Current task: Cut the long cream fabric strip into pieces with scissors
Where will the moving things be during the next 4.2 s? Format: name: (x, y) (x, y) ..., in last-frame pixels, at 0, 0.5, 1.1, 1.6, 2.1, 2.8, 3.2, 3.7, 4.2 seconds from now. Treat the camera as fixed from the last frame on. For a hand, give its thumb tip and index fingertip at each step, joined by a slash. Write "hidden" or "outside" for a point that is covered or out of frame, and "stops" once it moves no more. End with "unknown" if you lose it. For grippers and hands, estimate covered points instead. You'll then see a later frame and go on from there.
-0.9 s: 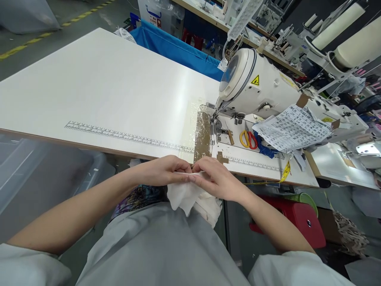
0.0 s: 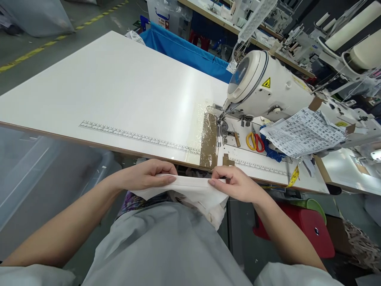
red and yellow handled scissors: (254, 140) (254, 140) (254, 140) (254, 140) (256, 142) (222, 187) (218, 185) (215, 185) (215, 189)
long cream fabric strip: (192, 187) (189, 187) (194, 189) (183, 182) (186, 181) (181, 187) (181, 188) (181, 189) (185, 191)
left hand: (178, 179)/(172, 186) (164, 178)/(159, 183) (163, 164)/(161, 170) (181, 157)/(181, 164) (185, 178)/(202, 175) (185, 182)/(190, 185) (187, 183)/(188, 187) (187, 184)/(185, 191) (193, 188)/(183, 198)
right hand: (209, 180)/(218, 186) (220, 184)/(227, 193) (225, 192)/(231, 201) (204, 189)/(199, 188) (254, 145)/(255, 146) (224, 185)/(229, 184) (219, 184)/(224, 181) (218, 184)/(220, 181) (217, 191)/(227, 192)

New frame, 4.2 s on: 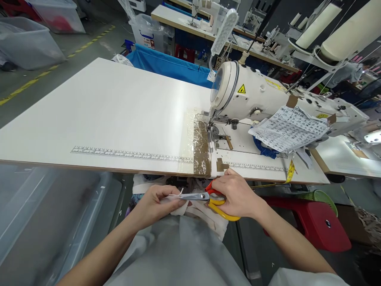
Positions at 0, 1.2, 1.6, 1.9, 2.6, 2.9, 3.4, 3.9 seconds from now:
red and yellow handled scissors: (208, 197) (258, 152) (254, 146) stops
long cream fabric strip: (179, 203) (175, 198) (173, 197) (180, 204) (205, 210) (229, 234) (183, 175) (185, 150)
left hand: (186, 199)/(177, 210) (181, 192)/(176, 198) (176, 193)/(173, 197) (179, 212)/(172, 217) (173, 213)/(171, 211) (222, 236)/(216, 235) unknown
right hand: (212, 198)/(222, 198) (253, 150)/(261, 154) (231, 167)/(229, 173) (184, 194)/(176, 207) (225, 208)/(222, 210) (246, 229)/(239, 230) (252, 156)/(246, 158) (266, 169)/(257, 157)

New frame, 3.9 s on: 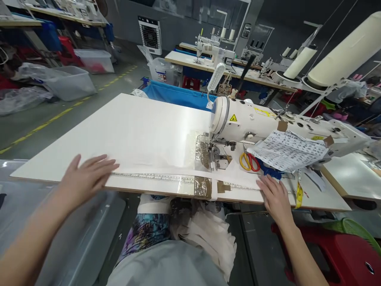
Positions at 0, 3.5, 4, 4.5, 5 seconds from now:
long cream fabric strip: (186, 171) (198, 186) hidden hidden hidden
right hand: (270, 191)/(258, 177) (242, 206)/(237, 201) (207, 232)/(209, 233) (206, 236)/(207, 235) (208, 230)/(203, 230)

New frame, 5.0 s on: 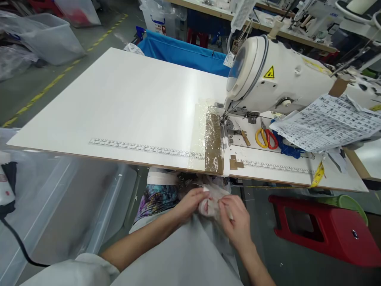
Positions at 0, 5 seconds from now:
long cream fabric strip: (211, 203) (192, 157)
left hand: (214, 195)/(216, 206) (148, 164)/(153, 146)
right hand: (219, 205)/(214, 204) (243, 176)/(245, 162)

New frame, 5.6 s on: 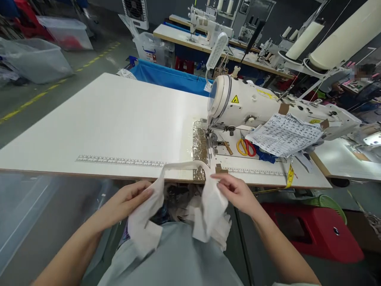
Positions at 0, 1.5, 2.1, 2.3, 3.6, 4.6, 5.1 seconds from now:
long cream fabric strip: (182, 166) (182, 206) (185, 207) (187, 211) (184, 213) (180, 219) (180, 216)
left hand: (155, 190)/(152, 201) (183, 196)/(177, 205) (180, 197)/(178, 203) (186, 199)/(180, 203) (174, 212)/(166, 217) (156, 218)/(155, 223) (149, 209)/(146, 218)
right hand: (219, 184)/(211, 179) (191, 194)/(191, 198) (192, 194)/(195, 196) (192, 194)/(196, 197) (190, 200)/(197, 208) (193, 206)/(201, 215) (199, 206)/(206, 215)

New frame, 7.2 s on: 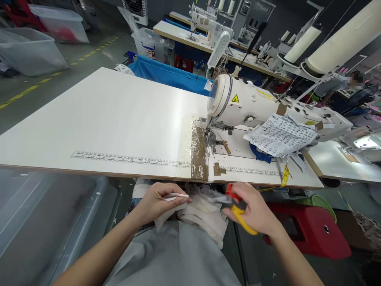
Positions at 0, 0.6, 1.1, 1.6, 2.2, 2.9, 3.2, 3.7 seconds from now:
red and yellow handled scissors: (233, 203) (210, 198) (206, 201) (205, 203) (202, 202) (247, 151) stops
long cream fabric strip: (174, 199) (174, 203) (175, 206) (176, 210) (169, 209) (161, 208) (152, 215) (149, 215)
left hand: (187, 198)/(189, 202) (183, 197)/(182, 202) (185, 203)/(183, 209) (188, 206)/(183, 214) unknown
right hand: (224, 203)/(232, 199) (213, 198)/(219, 195) (213, 200)/(215, 198) (210, 205)/(215, 204) (203, 203)/(212, 204) (245, 155)/(249, 157) (184, 200)/(184, 199) (159, 215)/(155, 208)

